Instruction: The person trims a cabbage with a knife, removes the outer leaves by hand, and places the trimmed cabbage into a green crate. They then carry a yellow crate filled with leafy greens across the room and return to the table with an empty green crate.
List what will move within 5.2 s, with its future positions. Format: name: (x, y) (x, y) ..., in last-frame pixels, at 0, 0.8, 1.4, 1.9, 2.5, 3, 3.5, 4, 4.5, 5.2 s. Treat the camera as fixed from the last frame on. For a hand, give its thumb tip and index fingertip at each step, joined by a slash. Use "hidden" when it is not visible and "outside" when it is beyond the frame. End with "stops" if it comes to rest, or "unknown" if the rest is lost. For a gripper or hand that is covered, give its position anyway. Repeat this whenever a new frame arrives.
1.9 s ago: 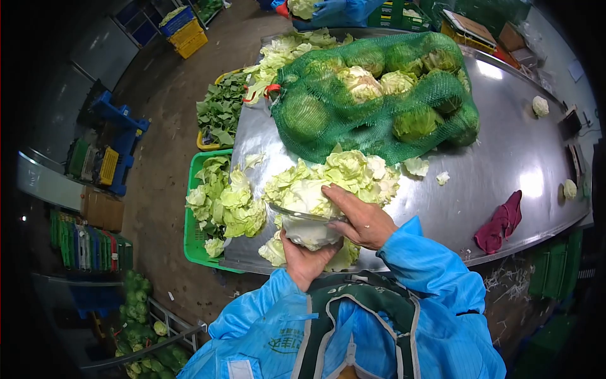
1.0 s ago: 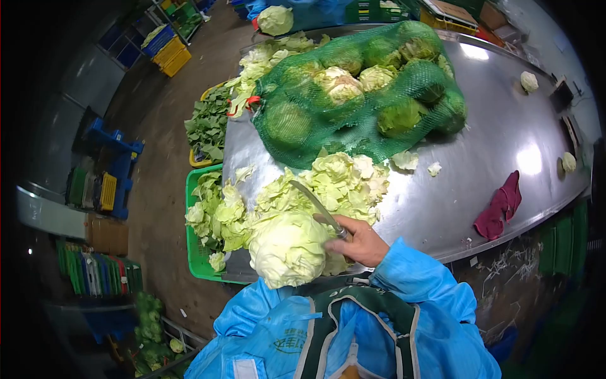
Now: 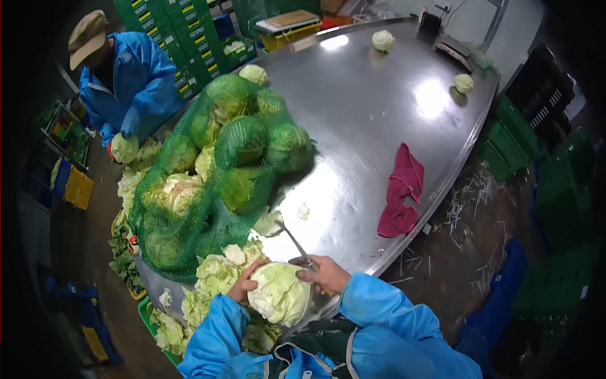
pale trimmed cabbage: (279, 293) (236, 295) (255, 300) (260, 280) (274, 285) (256, 308) (260, 322) (261, 304) (318, 248) (378, 85)
knife with wooden handle: (299, 248) (293, 235) (290, 236) (280, 265) (291, 222) (325, 223) (292, 249) (260, 273) (391, 227) (408, 224)
left hand: (255, 285)/(270, 261) (271, 292)/(255, 265) (280, 298)/(259, 273) (279, 272)/(260, 263) (291, 272)/(268, 256) (282, 298)/(253, 279) (266, 310)/(259, 284) (240, 286)/(265, 270) (285, 234)/(314, 230) (316, 269)/(309, 245)
right hand: (297, 272)/(294, 260) (294, 259)/(293, 256) (289, 258)/(291, 253) (295, 272)/(292, 248) (296, 228)/(298, 231) (328, 238)/(327, 236) (287, 252)/(287, 252) (287, 293)/(276, 263) (379, 234)/(376, 237) (399, 227)/(398, 230)

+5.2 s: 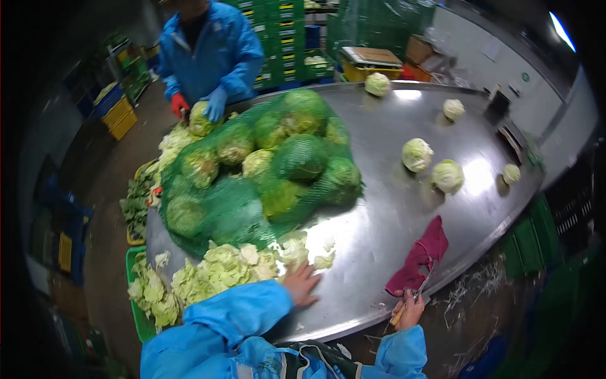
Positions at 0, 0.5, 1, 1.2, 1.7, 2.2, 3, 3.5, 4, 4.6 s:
knife with wooden handle: (418, 290) (304, 244) (280, 255) (271, 245) (199, 176) (212, 193) (244, 240) (292, 279) hidden hidden
green leafy cabbage: (186, 214) (186, 214) (186, 214) (185, 216) (184, 219) (194, 218) (220, 330) stops
green mesh bag of cabbages: (260, 171) (260, 171) (260, 171) (262, 183) (253, 185) (248, 185) (243, 173) stops
pile of loose cabbage leaves: (220, 271) (172, 284) (156, 293) stops
left hand: (319, 298)/(323, 275) (202, 306)/(200, 290) (162, 205)/(159, 189) (207, 183)/(208, 169) (188, 233)/(190, 235) (178, 228)/(167, 228) (171, 244)/(172, 236) outside/(174, 378) (140, 376)/(140, 370) (98, 359)/(99, 359)
right hand: (409, 290)/(407, 292) (294, 256)/(297, 257) (269, 269)/(274, 269) (261, 259)/(266, 261) (190, 190)/(196, 190) (207, 208)/(205, 208) (233, 260)/(237, 250) (293, 286)/(297, 275) (123, 344)/(124, 341) (96, 323)/(98, 322)

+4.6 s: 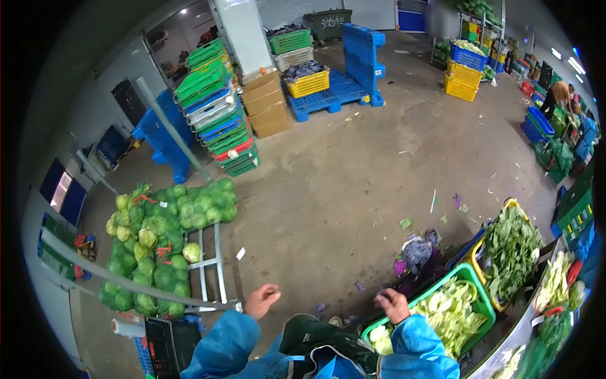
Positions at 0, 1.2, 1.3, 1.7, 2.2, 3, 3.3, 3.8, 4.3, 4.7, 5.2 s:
yellow crate of leafy greens: (508, 253) (508, 253) (508, 253) (508, 254) (502, 257) (475, 119) (436, 87) (368, 70) (330, 51) (324, 50) (324, 34)
left hand: (280, 296)/(279, 289) (520, 195)/(521, 197) (529, 202)/(530, 204) (529, 219)/(527, 215) (525, 226)/(518, 225) (451, 108)/(448, 115) (403, 77)/(402, 84) (337, 68)/(339, 72) (302, 50)/(304, 53) (299, 46)/(297, 51) (307, 32)/(306, 37)
right hand: (379, 299)/(379, 297) (500, 253)/(498, 259) (498, 256)/(495, 262) (482, 291)/(472, 295) (482, 298)/(475, 301) (508, 133)/(507, 140) (474, 103)/(473, 109) (407, 70)/(410, 75) (363, 45)/(367, 49) (354, 48)/(356, 50) (342, 30)/(344, 32)

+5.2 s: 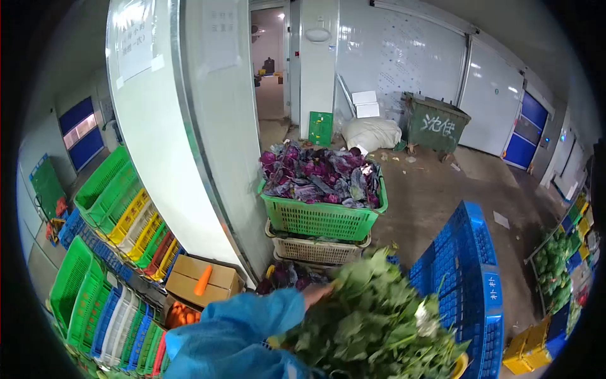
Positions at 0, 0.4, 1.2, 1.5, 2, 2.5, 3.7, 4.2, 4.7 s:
yellow crate of leafy greens: (379, 327) (377, 170) (333, 157) (327, 148) (316, 156) (316, 156) hidden hidden hidden
left hand: (334, 285)/(328, 288) (308, 104)/(310, 113) (295, 128)/(285, 121) (297, 151)/(283, 141) (270, 360)/(265, 360) outside unknown
right hand: (435, 348)/(438, 345) (471, 211)/(472, 206) (397, 143)/(396, 141) (393, 136)/(390, 135) (347, 305)/(347, 304) (258, 289)/(261, 293) unknown

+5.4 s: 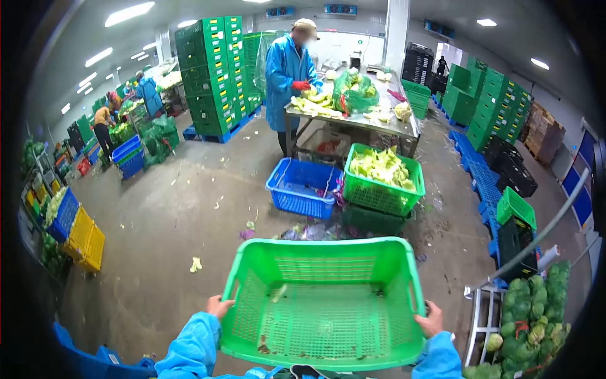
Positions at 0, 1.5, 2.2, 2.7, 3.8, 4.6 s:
green plastic crate: (322, 303) (301, 152) (300, 153) (305, 151) (320, 149) (320, 149)
left hand: (231, 300)/(227, 297) (280, 170)/(274, 166) (275, 170)/(273, 175) (277, 173)/(279, 176) (431, 172)/(429, 175) (431, 128)/(428, 129)
right hand: (415, 316)/(422, 300) (320, 191)/(324, 195) (320, 169)/(324, 164) (325, 167)/(330, 165) (460, 211)/(458, 214) (459, 147)/(459, 148)

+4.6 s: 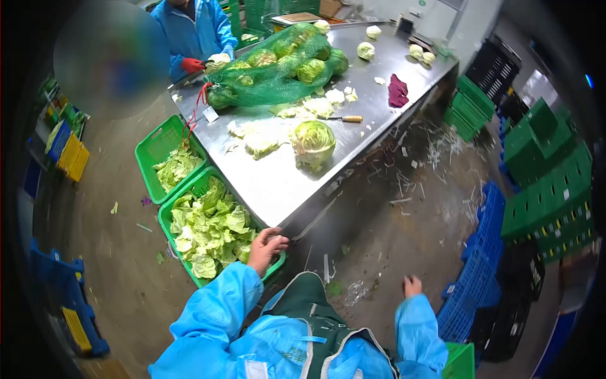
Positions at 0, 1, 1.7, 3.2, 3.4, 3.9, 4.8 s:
knife with wooden handle: (339, 118) (336, 103) (289, 116) (270, 98) (273, 96) (283, 96) (273, 103)
green leafy cabbage: (312, 143) (313, 137) (280, 157) (281, 152) stops
left hand: (279, 237)/(279, 231) (313, 134)/(291, 152) (294, 159)/(259, 160) (286, 150)/(264, 167) (294, 147)/(269, 162) (284, 151)/(260, 166) (280, 147)/(261, 160)
right hand: (402, 279)/(404, 280) (345, 123)/(342, 120) (306, 152)/(307, 153) (289, 132)/(285, 137) (290, 131)/(282, 130) (295, 126)/(293, 132) (283, 127)/(281, 130)

